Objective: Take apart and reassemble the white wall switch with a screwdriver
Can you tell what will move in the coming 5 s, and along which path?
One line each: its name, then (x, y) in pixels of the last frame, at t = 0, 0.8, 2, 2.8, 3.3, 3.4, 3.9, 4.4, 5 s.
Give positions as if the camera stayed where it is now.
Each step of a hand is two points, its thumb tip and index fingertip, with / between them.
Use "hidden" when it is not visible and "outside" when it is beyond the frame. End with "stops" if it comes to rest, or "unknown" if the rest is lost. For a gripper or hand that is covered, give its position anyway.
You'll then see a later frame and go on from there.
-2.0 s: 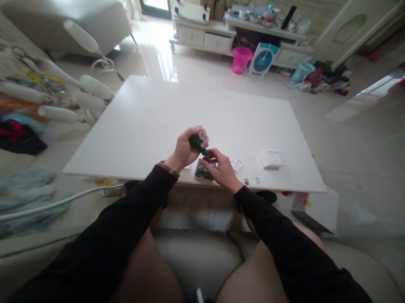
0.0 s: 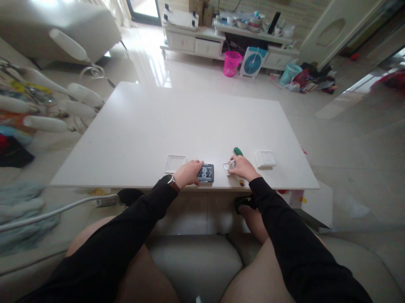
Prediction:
white switch rocker: (232, 165) (211, 171) stops
left hand: (199, 186)/(203, 168) (203, 183)/(208, 162) (200, 183)/(203, 170) (206, 179)/(204, 171) stops
right hand: (230, 171)/(230, 162) (215, 178)/(210, 168) (212, 179)/(211, 167) (210, 181)/(209, 169) stops

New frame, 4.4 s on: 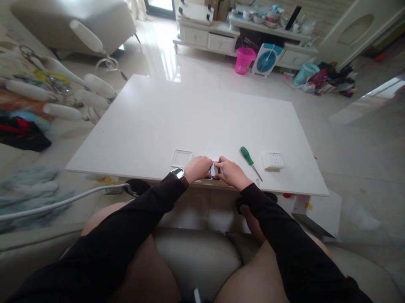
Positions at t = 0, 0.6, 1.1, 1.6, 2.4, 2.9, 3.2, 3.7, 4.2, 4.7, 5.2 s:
white switch rocker: (215, 170) (216, 169) (217, 168) (216, 169) (223, 166) (223, 166) (223, 166) (223, 166) (222, 165) hidden hidden
white switch rocker: hidden hidden hidden (232, 166) (222, 161) (218, 160) (215, 162) (215, 163) (211, 164) (214, 168) (214, 167)
left hand: (211, 174)/(210, 168) (210, 175)/(210, 169) (210, 176)/(209, 170) (199, 179)/(204, 165) (214, 160)/(219, 157) (220, 153)/(219, 156) (219, 156)/(219, 159) (216, 155)/(216, 159) (210, 172)/(213, 159) (212, 177)/(213, 165) (214, 176)/(214, 163)
right hand: (215, 177)/(214, 170) (214, 178)/(215, 168) (213, 175)/(215, 168) (235, 172)/(229, 163) (224, 171)/(221, 153) (221, 169)/(217, 153) (217, 168)/(214, 155) (215, 168)/(213, 155) (219, 172)/(217, 160) (215, 176)/(214, 165) (216, 173)/(217, 164)

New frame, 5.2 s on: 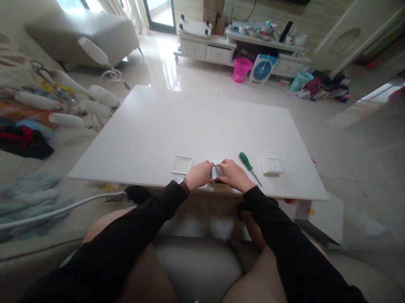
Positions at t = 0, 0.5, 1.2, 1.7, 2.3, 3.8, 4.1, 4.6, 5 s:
left hand: (213, 182)/(213, 169) (214, 180)/(212, 174) (213, 180)/(212, 174) (213, 180)/(212, 174) (212, 180)/(212, 174) (213, 179)/(212, 172) (205, 180)/(205, 172) stops

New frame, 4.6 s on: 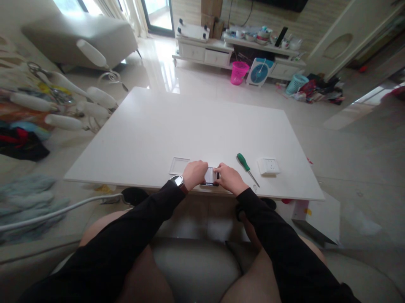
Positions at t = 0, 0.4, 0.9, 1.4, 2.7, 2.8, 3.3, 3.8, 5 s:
left hand: (203, 183)/(202, 176) (203, 182)/(202, 175) (203, 182)/(202, 176) (203, 182)/(203, 175) (203, 182)/(203, 174) (203, 182)/(203, 174) (204, 182)/(203, 174) (204, 181)/(204, 173) (198, 175)/(200, 167)
right hand: (215, 183)/(214, 175) (215, 183)/(214, 176) (215, 183)/(214, 175) (215, 182)/(215, 175) (215, 182)/(215, 175) (215, 182)/(215, 176) (215, 181)/(215, 175) (215, 182)/(215, 175) (240, 168)/(237, 162)

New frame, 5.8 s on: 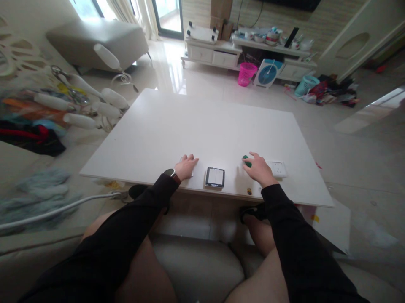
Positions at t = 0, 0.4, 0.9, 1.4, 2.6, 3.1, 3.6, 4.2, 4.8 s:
white square switch frame: (188, 167) (210, 158) (220, 163) (238, 153) (231, 153) stops
left hand: (191, 175)/(197, 165) (209, 171)/(215, 148) (215, 177)/(223, 153) (219, 152)/(222, 143) (222, 154)/(227, 154) (218, 156)/(225, 154) stops
right hand: (245, 166)/(243, 161) (235, 166)/(235, 156) (222, 176)/(221, 153) (239, 153)/(222, 146) (237, 156)/(224, 152) stops

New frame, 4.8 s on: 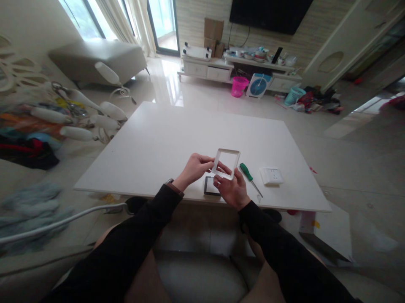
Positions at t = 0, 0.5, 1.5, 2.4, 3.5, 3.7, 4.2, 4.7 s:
white square switch frame: (226, 164) (227, 164) (222, 168) (216, 179) (214, 185) stops
left hand: (214, 165)/(222, 165) (214, 165)/(222, 164) (223, 180)/(225, 151) (212, 190)/(217, 170) (206, 197)/(211, 182) (206, 197)/(211, 181) (209, 198)/(210, 181) (210, 200)/(209, 183)

